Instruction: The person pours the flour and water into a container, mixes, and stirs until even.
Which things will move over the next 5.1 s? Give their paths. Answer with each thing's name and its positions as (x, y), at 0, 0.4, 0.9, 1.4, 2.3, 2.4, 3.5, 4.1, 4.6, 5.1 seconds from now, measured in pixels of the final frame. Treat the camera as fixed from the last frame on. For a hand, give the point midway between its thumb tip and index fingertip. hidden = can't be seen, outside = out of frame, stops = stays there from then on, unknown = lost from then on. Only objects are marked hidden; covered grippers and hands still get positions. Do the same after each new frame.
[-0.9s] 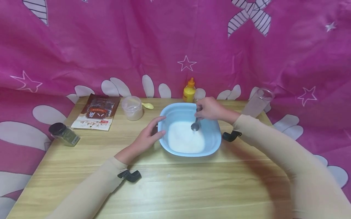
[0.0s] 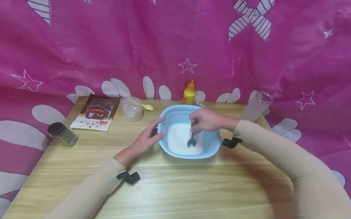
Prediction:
metal spoon: (192, 136) (193, 118) (182, 135) (198, 135) (183, 119) (188, 119) (183, 119) (189, 140) (179, 121) (196, 134)
right hand: (189, 129) (189, 116) (180, 130) (193, 129) (180, 116) (184, 116) (180, 117) (185, 132) (177, 118) (189, 128)

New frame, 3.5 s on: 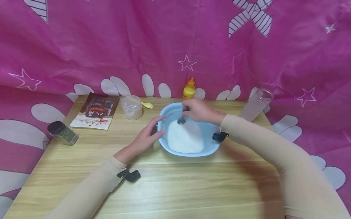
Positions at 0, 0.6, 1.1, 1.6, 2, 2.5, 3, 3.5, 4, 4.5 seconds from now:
metal spoon: (183, 117) (189, 138) (179, 119) (196, 132) (176, 132) (193, 118) (184, 136) (186, 117) (194, 136) (191, 121)
right hand: (179, 115) (184, 130) (177, 117) (189, 126) (174, 125) (188, 114) (180, 128) (182, 114) (188, 127) (187, 115)

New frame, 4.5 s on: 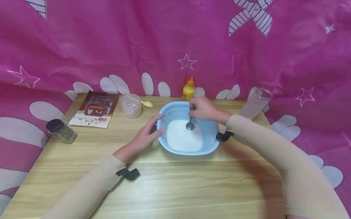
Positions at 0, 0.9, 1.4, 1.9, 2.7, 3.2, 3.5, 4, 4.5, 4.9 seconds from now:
metal spoon: (191, 120) (192, 129) (178, 119) (187, 135) (192, 122) (176, 130) (179, 119) (198, 121) (185, 130) (196, 122)
right hand: (187, 114) (186, 119) (176, 113) (180, 124) (185, 116) (175, 121) (178, 113) (190, 115) (182, 122) (190, 116)

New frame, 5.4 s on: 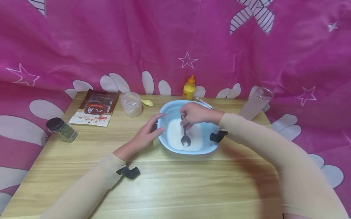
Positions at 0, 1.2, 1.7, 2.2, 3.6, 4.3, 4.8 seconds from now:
metal spoon: (185, 134) (187, 135) (192, 114) (174, 119) (189, 116) (178, 134) (199, 125)
right hand: (180, 122) (184, 126) (189, 109) (174, 116) (183, 112) (177, 128) (192, 118)

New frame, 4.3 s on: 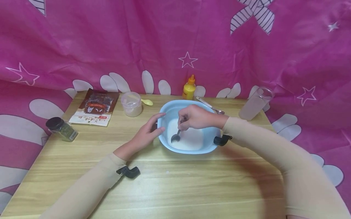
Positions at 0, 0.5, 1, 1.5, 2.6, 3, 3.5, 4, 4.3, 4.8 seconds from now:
metal spoon: (178, 133) (199, 124) (186, 114) (185, 135) (179, 116) (174, 128) (196, 133) (192, 116) (183, 115) (175, 131)
right hand: (177, 128) (192, 118) (182, 112) (183, 126) (177, 113) (173, 124) (190, 125) (187, 111) (180, 111) (174, 126)

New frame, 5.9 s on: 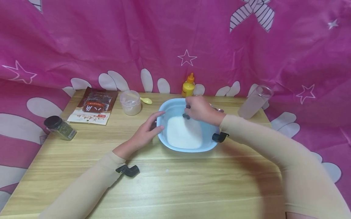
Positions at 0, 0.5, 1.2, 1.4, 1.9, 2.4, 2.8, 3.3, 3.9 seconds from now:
metal spoon: (187, 114) (173, 118) (196, 134) (199, 126) (183, 116) (194, 129) (193, 116) (183, 132) (192, 116)
right hand: (183, 110) (173, 116) (189, 126) (192, 119) (181, 113) (190, 121) (189, 111) (180, 124) (189, 110)

